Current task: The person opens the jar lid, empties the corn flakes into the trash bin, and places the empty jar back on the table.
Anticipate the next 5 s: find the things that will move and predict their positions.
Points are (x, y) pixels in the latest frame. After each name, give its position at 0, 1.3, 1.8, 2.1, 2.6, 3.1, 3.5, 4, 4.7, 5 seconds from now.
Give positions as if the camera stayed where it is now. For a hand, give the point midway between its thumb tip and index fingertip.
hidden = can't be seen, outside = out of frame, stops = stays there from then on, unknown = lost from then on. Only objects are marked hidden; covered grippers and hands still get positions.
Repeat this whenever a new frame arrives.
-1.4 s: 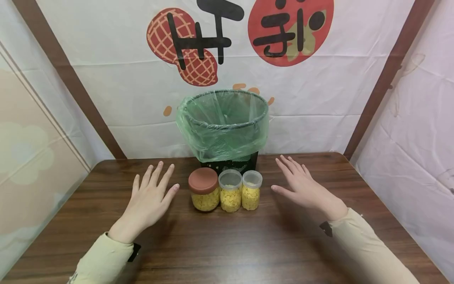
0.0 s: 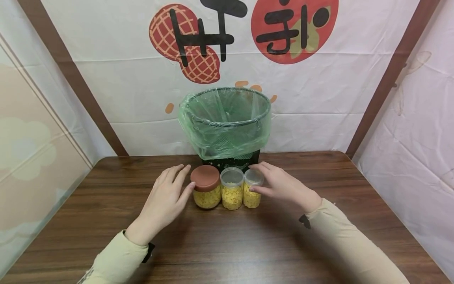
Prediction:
small clear plastic jar of corn flakes: (253, 191) (257, 191) (249, 185) (244, 184) (237, 186) (237, 188) (236, 189) (237, 192) stops
small translucent plastic jar lid: (254, 176) (265, 173) (263, 169) (260, 168) (253, 171) (252, 173) (252, 173) (254, 178) stops
left hand: (183, 175) (199, 177) (214, 181) (222, 184) (228, 191) (227, 194) (225, 194) (225, 198) (226, 201) (226, 202)
right hand: (241, 178) (249, 177) (248, 170) (245, 170) (238, 172) (236, 175) (237, 175) (240, 171) stops

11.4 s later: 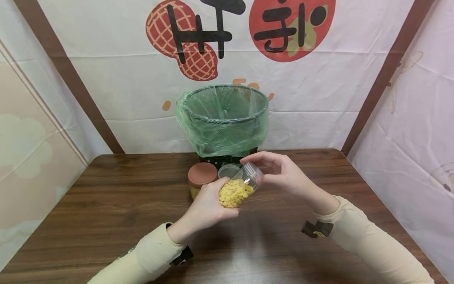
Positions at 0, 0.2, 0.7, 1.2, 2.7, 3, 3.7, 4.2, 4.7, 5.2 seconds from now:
right hand: (240, 170) (243, 168) (240, 160) (237, 166) (244, 162) (240, 167) (240, 170) stops

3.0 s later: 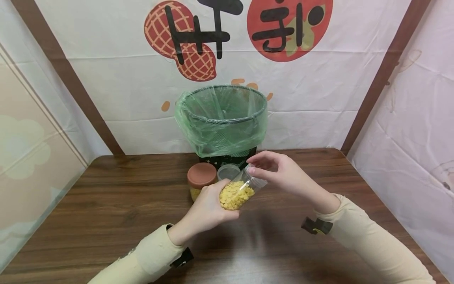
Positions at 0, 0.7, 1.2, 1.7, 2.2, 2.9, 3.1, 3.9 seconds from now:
small clear plastic jar of corn flakes: (240, 190) (240, 190) (240, 189) (240, 190) (239, 191) (238, 190) (237, 188) (230, 184)
small translucent plastic jar lid: (256, 175) (255, 175) (255, 175) (255, 175) (254, 174) (257, 168) (258, 165) (274, 162)
left hand: (229, 204) (229, 203) (230, 203) (230, 203) (232, 203) (233, 202) (232, 203) (225, 195)
right hand: (238, 167) (238, 170) (241, 172) (239, 170) (239, 171) (242, 166) (244, 163) (259, 160)

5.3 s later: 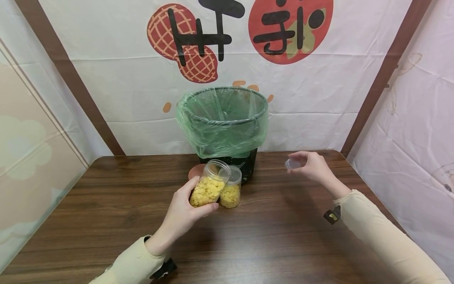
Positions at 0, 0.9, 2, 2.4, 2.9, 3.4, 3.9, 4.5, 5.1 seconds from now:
small clear plastic jar of corn flakes: (210, 185) (196, 187) (188, 186) (186, 185) (185, 186) (184, 184) (180, 183) (179, 182) (174, 181)
small translucent plastic jar lid: (293, 164) (296, 171) (295, 177) (294, 179) stops
left hand: (205, 196) (193, 197) (185, 195) (184, 195) (183, 194) (182, 193) (178, 192) (178, 190) (172, 188)
right hand: (279, 164) (284, 170) (284, 177) (283, 179) (283, 180) (281, 179) (280, 161) (270, 123) (256, 104)

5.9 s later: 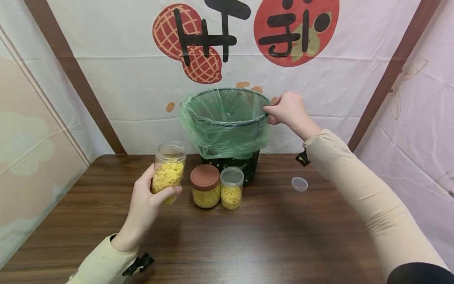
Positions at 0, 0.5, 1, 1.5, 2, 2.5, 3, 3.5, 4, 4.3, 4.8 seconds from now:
small clear plastic jar of corn flakes: (168, 172) (161, 163) (156, 144) (160, 110) (173, 88) (184, 84) (190, 81) (193, 82) (195, 82) (197, 83) (201, 87)
left hand: (167, 179) (161, 168) (156, 151) (159, 120) (167, 100) (176, 93) (178, 87) (182, 87) (183, 85) (183, 83) (186, 87)

